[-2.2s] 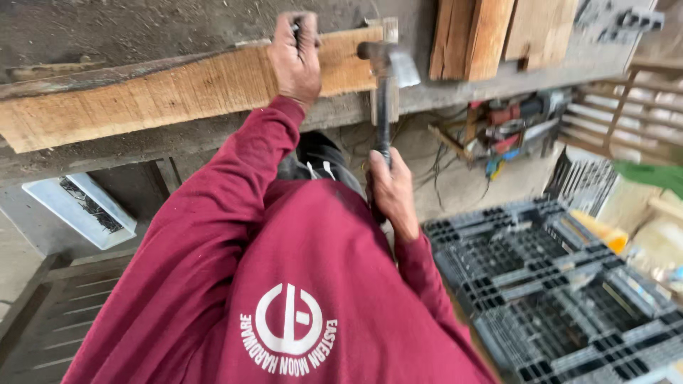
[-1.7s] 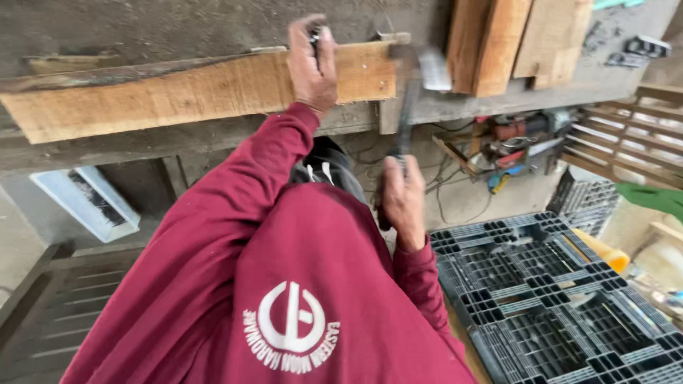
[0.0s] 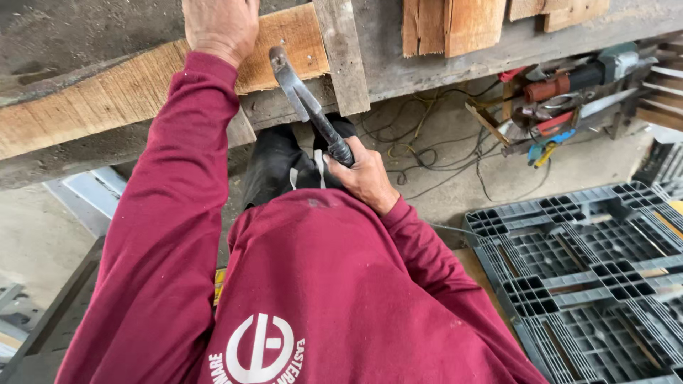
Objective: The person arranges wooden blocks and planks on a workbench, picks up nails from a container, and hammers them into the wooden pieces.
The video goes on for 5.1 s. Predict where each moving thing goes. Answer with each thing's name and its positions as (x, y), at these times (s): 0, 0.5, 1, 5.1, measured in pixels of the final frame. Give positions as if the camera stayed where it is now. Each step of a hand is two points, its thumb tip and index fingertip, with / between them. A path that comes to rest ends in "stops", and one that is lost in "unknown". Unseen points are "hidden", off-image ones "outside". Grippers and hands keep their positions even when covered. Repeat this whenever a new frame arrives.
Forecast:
claw hammer with black wrapped handle: (315, 113) (344, 103) (291, 142) (277, 73)
right hand: (327, 159)/(341, 152) (328, 164)/(344, 166) (295, 184)/(306, 173) (217, 109)/(214, 86)

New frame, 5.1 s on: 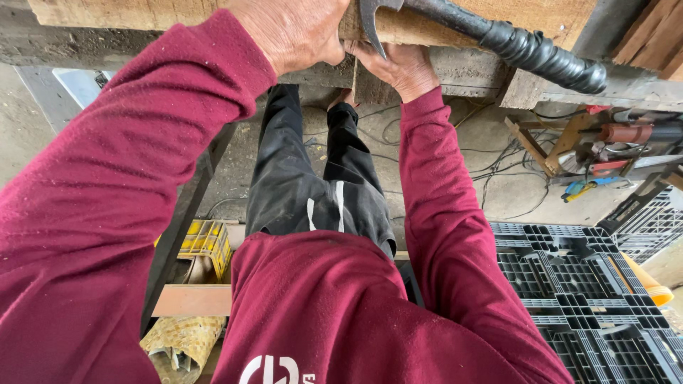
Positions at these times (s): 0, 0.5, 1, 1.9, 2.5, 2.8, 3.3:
claw hammer with black wrapped handle: (470, 26) (470, 26) (470, 26) (384, 23) (412, 80) (419, 75) (397, 83)
handful of dark nails: hidden hidden (246, 69) (359, 161) (418, 137) (277, 11) outside
right hand: (348, 44)/(363, 13) (347, 43)/(357, 17) (482, 129)/(517, 104) (441, 135)/(455, 115) (437, 169)/(449, 152) (411, 160)/(414, 155) (367, 167)/(370, 163)

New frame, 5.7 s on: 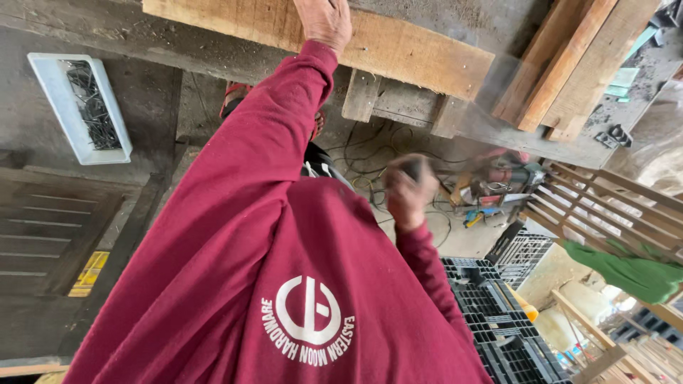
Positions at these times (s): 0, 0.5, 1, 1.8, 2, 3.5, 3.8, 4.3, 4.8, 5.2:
claw hammer with black wrapped handle: (454, 139) (376, 108) (363, 100) (364, 120) (355, 111) (545, 211) (371, 101) (329, 122) outside outside
handful of dark nails: hidden hidden hidden (330, 18) (331, 21) outside outside outside (176, 9) (148, 22)
right hand: (402, 169)/(401, 164) (375, 155)/(375, 158) (349, 145)/(348, 152) (342, 160)/(339, 166) (341, 157)/(338, 165) (423, 196)/(415, 146) (344, 142)/(342, 153) (329, 153)/(337, 148) (362, 57)/(380, 21) (343, 19)/outside

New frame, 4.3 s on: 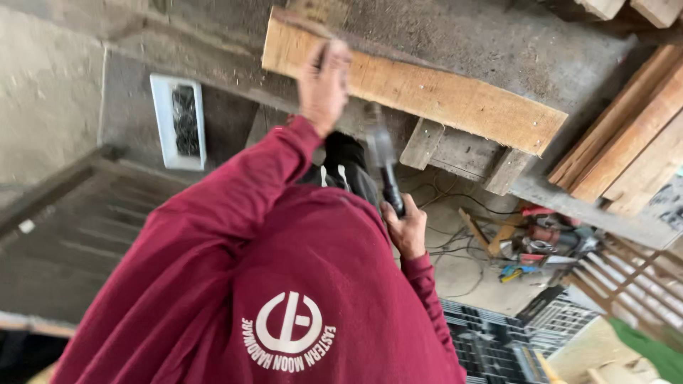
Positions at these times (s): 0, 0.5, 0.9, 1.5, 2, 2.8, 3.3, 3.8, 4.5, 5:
claw hammer with black wrapped handle: (384, 165) (420, 54) (459, 18) (461, 45) stops
long bark-edged wooden plank: (411, 87) (398, 82) (398, 82) (392, 81) (387, 77) (381, 77) (391, 83) (385, 79) stops
handful of dark nails: (321, 59) (285, 68) (260, 74) (248, 59) (242, 48) (246, 65) (248, 67) (243, 69) (249, 62) (251, 68)
rough brown wooden block: (318, 13) (318, 13) (318, 13) (303, 10) (303, 22) (299, 61) (297, 82) (293, 77) (299, 82) (279, 33)
left hand: (337, 44)/(343, 48) (274, 63)/(260, 57) (278, 58)/(271, 47) (259, 48)/(262, 34) (255, 34)/(248, 14) (258, 52)/(252, 32) (262, 56)/(263, 47) (260, 56)/(260, 46) (265, 48)/(256, 32) (264, 53)/(254, 37)
right hand: (385, 199)/(392, 195) (433, 124)/(454, 96) (424, 94)/(436, 67) (323, 68)/(347, 32) (295, 102)/(319, 76) (302, 83)/(310, 59) (317, 73)/(302, 59) (320, 76)/(298, 69) (303, 104)/(335, 71) (303, 82)/(290, 71)

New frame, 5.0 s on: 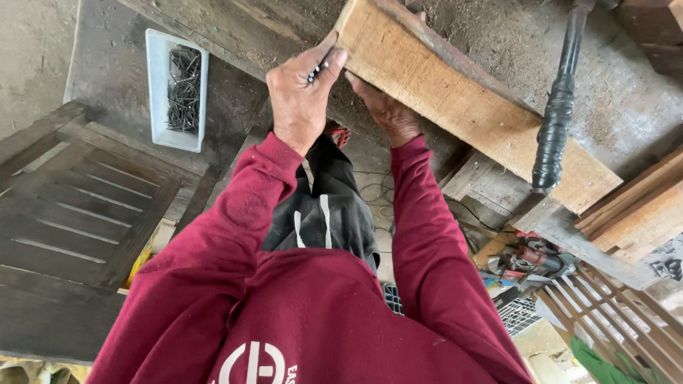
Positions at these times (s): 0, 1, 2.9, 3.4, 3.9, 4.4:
claw hammer with black wrapped handle: (562, 91) (562, 91) (562, 91) (562, 91) (562, 91) (573, 78)
handful of dark nails: (318, 70) (313, 36) (315, 33) (279, 78) (270, 78) (350, 24)
rough brown wooden block: (348, 19) (343, 22) (341, 27) outside stops
left hand: (341, 56)/(330, 29) (332, 47)/(325, 30) (332, 54)/(323, 3) (277, 35)/(292, 30) (277, 45)/(274, 49) (375, 17)/(371, 13)
right hand: (352, 79)/(349, 70) (345, 78)/(365, 48) (368, 90)/(374, 63) (342, 122)/(351, 96) (495, 68)/(535, 35) (561, 96)/(577, 99)

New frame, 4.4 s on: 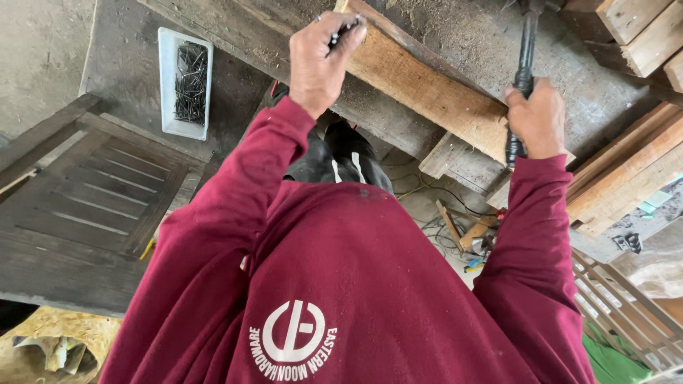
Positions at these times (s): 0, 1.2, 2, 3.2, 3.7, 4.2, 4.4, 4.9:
claw hammer with black wrapped handle: (524, 75) (405, 101) (395, 108) (379, 149) (393, 114) (491, 139) (399, 104) (440, 89)
left hand: (360, 27)/(357, 24) (367, 28)/(365, 22) (340, 12)/(334, 19) unknown
right hand: (512, 89)/(526, 92) (398, 156)/(400, 155) (388, 153)/(388, 151) (407, 180)/(420, 165) (390, 159)/(393, 159) (416, 179)/(419, 157) (404, 156)/(407, 146) (437, 155)/(426, 137)

